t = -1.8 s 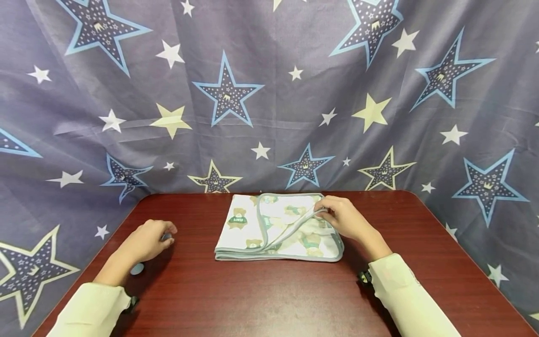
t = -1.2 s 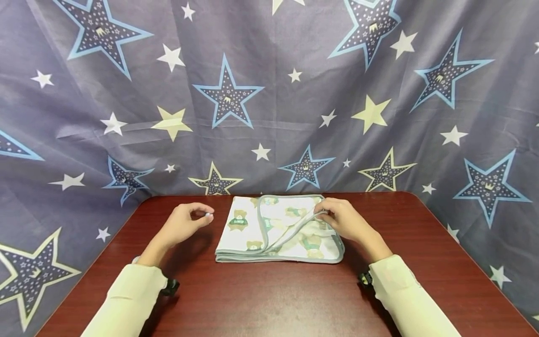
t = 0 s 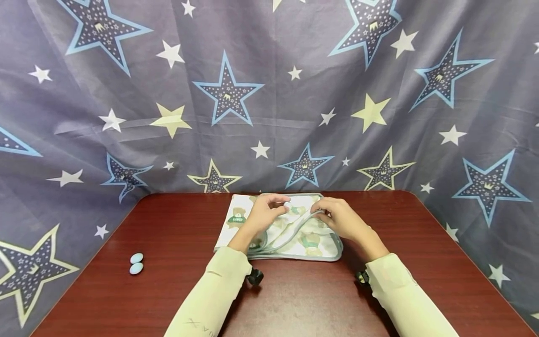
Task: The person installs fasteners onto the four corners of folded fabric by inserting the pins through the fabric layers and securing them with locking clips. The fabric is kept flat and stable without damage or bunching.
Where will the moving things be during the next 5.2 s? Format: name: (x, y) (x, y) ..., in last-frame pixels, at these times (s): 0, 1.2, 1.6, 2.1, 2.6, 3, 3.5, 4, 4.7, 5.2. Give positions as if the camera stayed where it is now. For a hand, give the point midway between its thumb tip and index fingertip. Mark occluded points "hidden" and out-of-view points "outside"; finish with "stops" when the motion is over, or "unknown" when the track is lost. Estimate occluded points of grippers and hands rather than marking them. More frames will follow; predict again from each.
light blue round fastener cap: (286, 205) (304, 208) (304, 210) (306, 212) (308, 215) (310, 212) hidden hidden hidden hidden
left hand: (282, 204) (299, 206) (299, 208) (300, 209) (302, 220) (297, 212) (265, 196) (254, 208) (271, 210) (293, 233)
right hand: (305, 215) (305, 218) (304, 216) (305, 216) (306, 216) (312, 212) (327, 215) (343, 223) (360, 230) (363, 234)

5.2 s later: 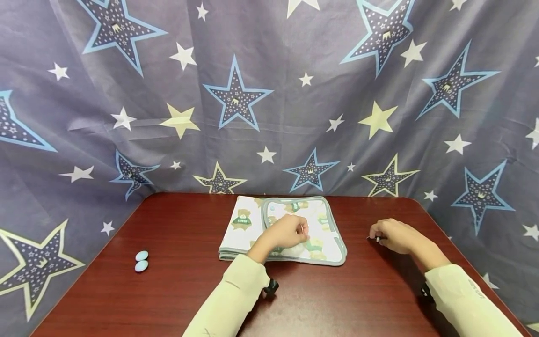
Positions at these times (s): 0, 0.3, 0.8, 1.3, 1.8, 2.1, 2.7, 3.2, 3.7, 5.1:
small fastener pin: (376, 240) (374, 241) (364, 241) (351, 235) (340, 229) (337, 228) hidden hidden hidden hidden
left hand: (298, 236) (305, 253) (304, 258) (301, 248) (307, 235) (302, 225) (294, 215) (295, 215) (298, 220) (301, 225)
right hand: (368, 239) (366, 240) (355, 239) (341, 236) (332, 231) (328, 228) (318, 227) (312, 220) (307, 214) (310, 211)

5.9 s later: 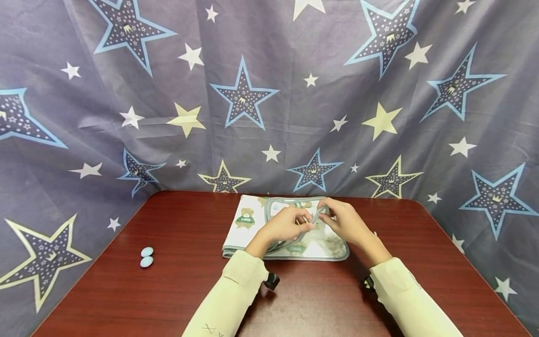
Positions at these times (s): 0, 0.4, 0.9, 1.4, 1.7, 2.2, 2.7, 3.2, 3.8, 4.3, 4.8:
left hand: (305, 225) (305, 226) (306, 226) (301, 221) (288, 221) (242, 228) (198, 236) (151, 237) (154, 245) (165, 243) (167, 243)

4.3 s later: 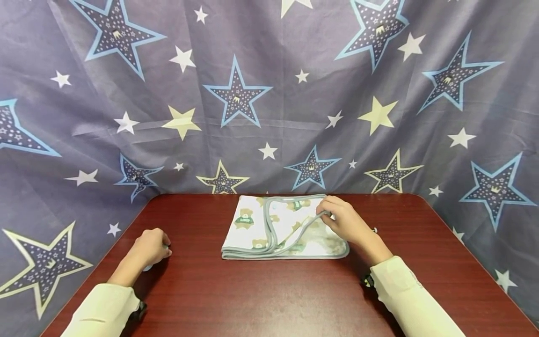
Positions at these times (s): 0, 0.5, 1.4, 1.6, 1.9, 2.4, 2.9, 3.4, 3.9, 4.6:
light blue round fastener cap: hidden hidden (210, 208) (231, 204) (252, 202) (279, 203) (303, 203) (308, 205) (309, 206) (313, 209)
left hand: (164, 246) (166, 245) (214, 207) (229, 204) (249, 202) (276, 203) (298, 200) (302, 202) stops

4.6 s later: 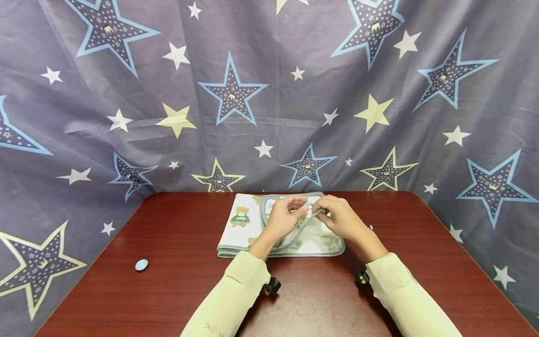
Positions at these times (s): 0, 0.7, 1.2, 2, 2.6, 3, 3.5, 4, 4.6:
light blue round fastener cap: (308, 207) (316, 215) hidden hidden hidden hidden hidden hidden hidden
left hand: (300, 203) (305, 218) (269, 199) (257, 207) (268, 205) (291, 225) (300, 247) (297, 248) (292, 234)
right hand: (308, 213) (313, 214) (333, 212) (360, 229) (360, 229) (359, 228) (359, 228) (351, 227) (335, 217)

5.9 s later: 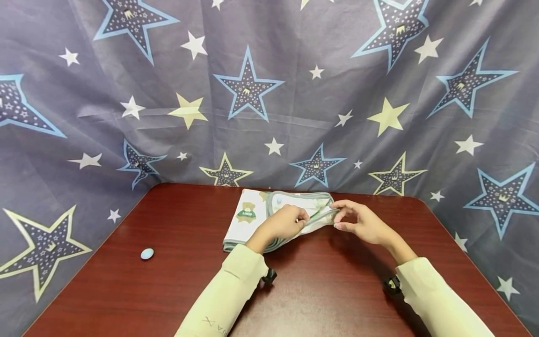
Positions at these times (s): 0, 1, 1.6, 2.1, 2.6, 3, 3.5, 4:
left hand: (299, 221) (301, 227) (301, 229) (301, 229) (301, 229) (302, 229) (282, 226) (217, 235)

